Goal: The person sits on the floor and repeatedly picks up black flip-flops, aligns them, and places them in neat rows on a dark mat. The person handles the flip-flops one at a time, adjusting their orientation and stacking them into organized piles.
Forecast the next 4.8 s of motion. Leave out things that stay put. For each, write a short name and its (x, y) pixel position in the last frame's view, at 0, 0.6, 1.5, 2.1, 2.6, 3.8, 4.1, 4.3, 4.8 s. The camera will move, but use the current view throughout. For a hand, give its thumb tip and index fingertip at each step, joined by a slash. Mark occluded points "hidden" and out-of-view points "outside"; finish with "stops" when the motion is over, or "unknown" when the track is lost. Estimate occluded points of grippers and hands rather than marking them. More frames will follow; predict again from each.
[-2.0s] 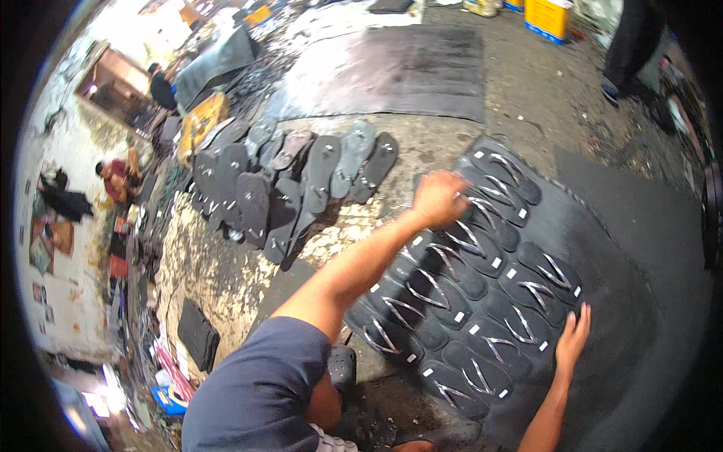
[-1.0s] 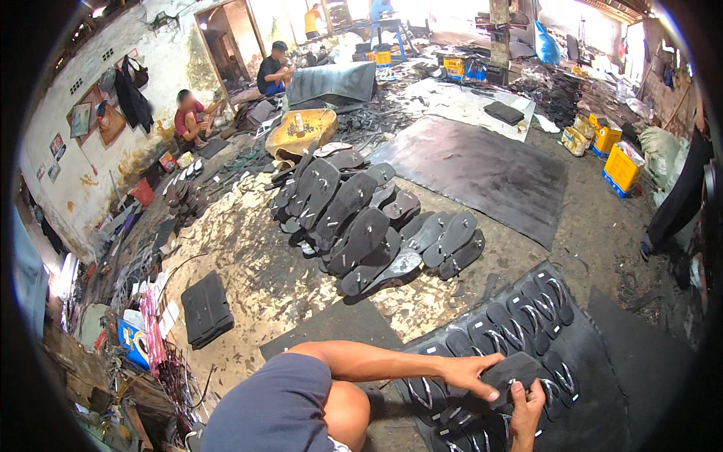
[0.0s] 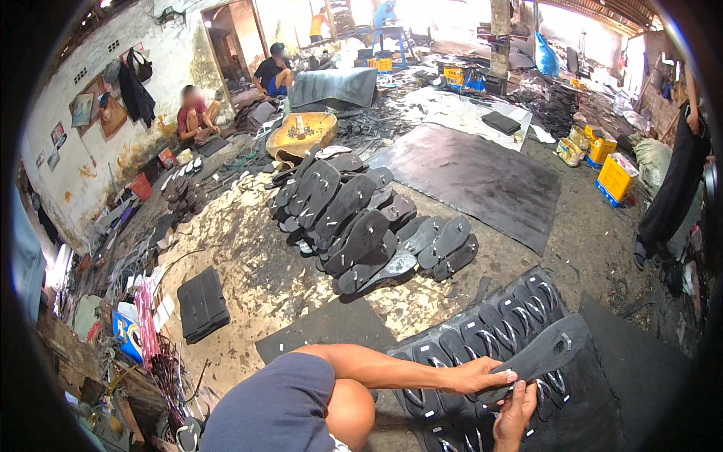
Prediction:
black flip-flop: (535, 357) (535, 357) (528, 328) (584, 365) (562, 359) stops
black flip-flop: (445, 241) (445, 241) (445, 241) (445, 241) (445, 241) (442, 240) (476, 239) (525, 350) (525, 376)
left hand: (513, 376)/(509, 389) (514, 379)/(512, 382) (503, 356)/(499, 370) (561, 332)/(556, 329) (549, 337)/(545, 325) (437, 250)/(421, 231) (466, 261)/(460, 241) (494, 365)/(500, 340) (535, 357)/(534, 356)
right hand: (531, 382)/(530, 370) (526, 383)/(535, 370) (496, 378)/(512, 367) (589, 389)/(595, 384) (578, 374)/(585, 369) (553, 442)/(562, 440) (562, 403)/(570, 395) (544, 360)/(546, 352) (539, 372)/(548, 363)

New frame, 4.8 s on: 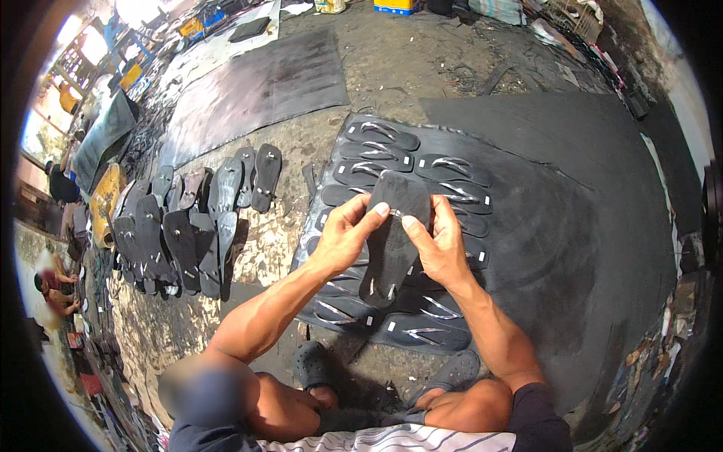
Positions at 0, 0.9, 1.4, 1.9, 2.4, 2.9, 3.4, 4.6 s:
black flip-flop: (393, 235) (416, 197) (462, 149) (456, 152) (454, 149) (396, 127) stops
black flip-flop: (227, 186) (227, 186) (227, 186) (227, 186) (227, 186) (227, 186) (287, 147) (463, 187)
left hand: (385, 209)/(389, 206) (394, 232)/(397, 234) (417, 133)/(413, 129) (419, 147)/(409, 145) (417, 151)/(418, 145) (281, 200)/(259, 186) (272, 173)/(271, 163) (449, 230)/(447, 225)
right hand: (406, 220)/(410, 202) (430, 220)/(419, 213) (495, 161)/(504, 153) (484, 164)/(490, 150) (477, 166)/(483, 156) (486, 248)/(490, 240) (436, 225)/(440, 212) (508, 188)/(496, 176)

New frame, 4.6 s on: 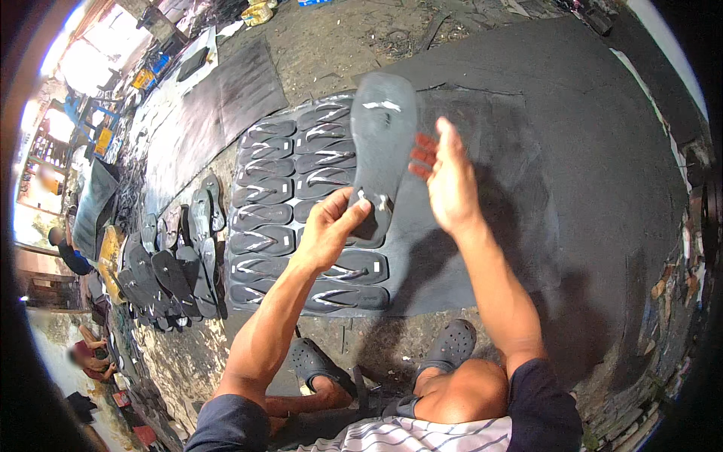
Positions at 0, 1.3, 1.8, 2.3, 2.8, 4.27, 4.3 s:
black flip-flop: (380, 156) (433, 296) (438, 291) stops
black flip-flop: hidden hidden hidden (140, 280) (134, 298) (443, 176) (441, 177)
left hand: (370, 206)/(376, 200) (390, 298)/(385, 291) (397, 299)/(399, 290) (330, 258)/(337, 235) (157, 280)/(137, 288) (413, 216)/(416, 232) (410, 213)/(413, 229)
right hand: (425, 142)/(416, 133) (473, 295)/(480, 278) (475, 289)/(487, 269) (492, 291)/(496, 269) (491, 241)/(494, 223) (474, 144)/(469, 132) (469, 151)/(472, 134)

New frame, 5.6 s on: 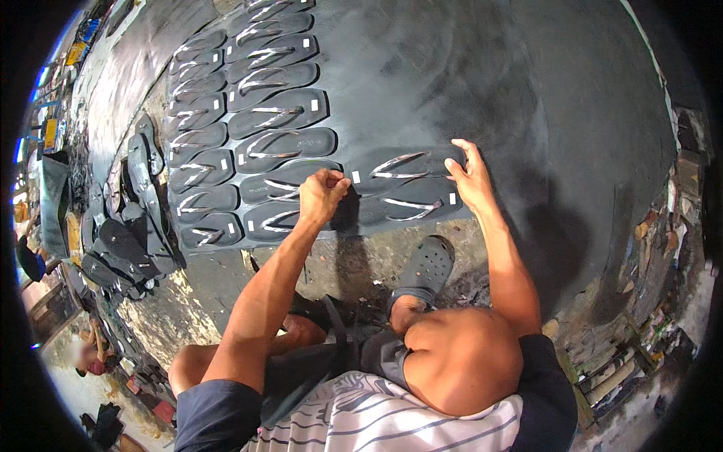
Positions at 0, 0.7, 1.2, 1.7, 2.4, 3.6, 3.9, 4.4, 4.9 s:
black flip-flop: hidden hidden (97, 284) (112, 268) (170, 207) outside (390, 76) (398, 131) (402, 136)
black flip-flop: hidden (118, 247) (134, 244) hidden hidden (232, 167) stops
left hand: (348, 181)/(340, 178) (371, 182)/(371, 144) (120, 243)/(111, 243) (106, 277)/(101, 276) (153, 203)/(149, 182) (334, 50)/(329, 50) (341, 99)/(360, 115) (342, 142)/(336, 144) (344, 147)/(332, 146)
right hand: (446, 161)/(452, 142) (452, 128)/(463, 106) (413, 89)/(416, 63) (119, 217)/(104, 209) (145, 185)/(162, 158) (363, 31)/(348, 35) (458, 42)/(457, 5) (444, 135)/(453, 112) (445, 136)/(452, 114)

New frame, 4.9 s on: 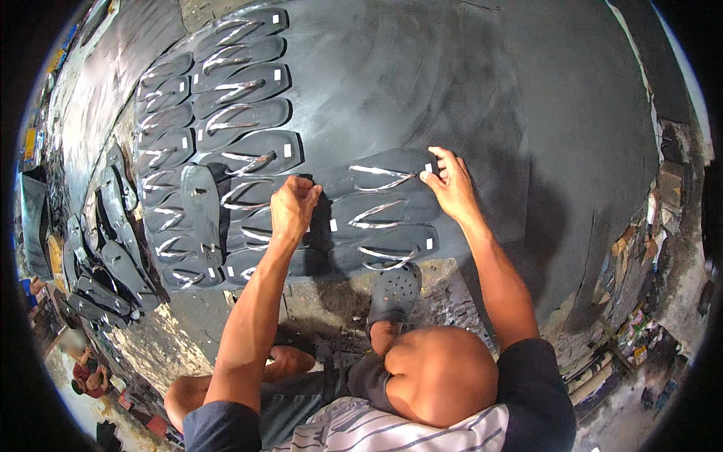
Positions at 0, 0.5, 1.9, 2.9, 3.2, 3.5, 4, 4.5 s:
black flip-flop: hidden hidden (131, 272) (274, 129) (378, 71) (306, 45) (319, 93) (368, 132)
left hand: (318, 188)/(306, 185) (297, 169)/(285, 148) (140, 242)/(134, 235) (172, 145)/(201, 58) (323, 174)/(349, 150) (296, 141)/(309, 152) (282, 114)/(321, 117) (309, 148)/(303, 146)
right hand: (422, 174)/(431, 150) (415, 178)/(436, 140) (362, 124)/(352, 88) (303, 82)/(292, 63) (484, 24)/(460, 8) (340, 107)/(340, 81) (385, 133)/(379, 94) (418, 121)/(420, 101)

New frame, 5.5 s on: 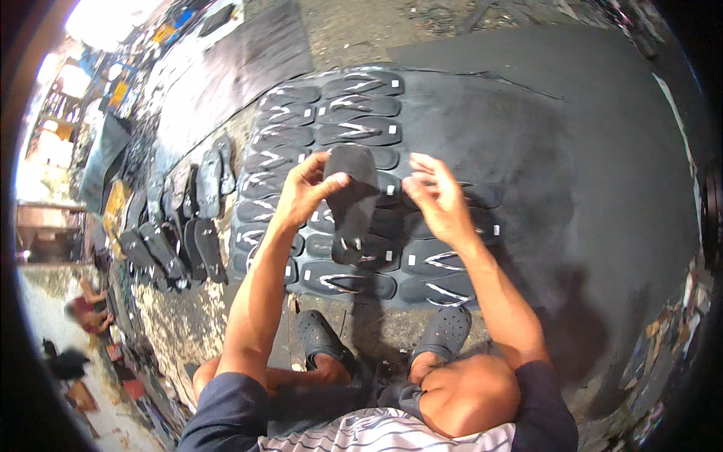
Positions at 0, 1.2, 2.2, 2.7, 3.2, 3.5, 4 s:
black flip-flop: (352, 201) (439, 144) (452, 162) (446, 163) stops
black flip-flop: (264, 263) (264, 263) (264, 263) (264, 263) (229, 246) (192, 287) (192, 287)
black flip-flop: (209, 249) (209, 249) (209, 249) (209, 249) (209, 249) (205, 251) (235, 223)
left hand: (346, 180)/(339, 161) (418, 181)/(421, 184) (403, 161)/(396, 158) (392, 168)/(385, 151) (237, 245)/(230, 230) (205, 244)/(201, 244) (222, 236)/(213, 214)
right hand: (410, 183)/(418, 158) (431, 184)/(427, 171) (484, 167)/(492, 152) (490, 177)/(505, 163) (493, 164)/(500, 147) (497, 164)/(501, 145) (331, 194)/(333, 170)

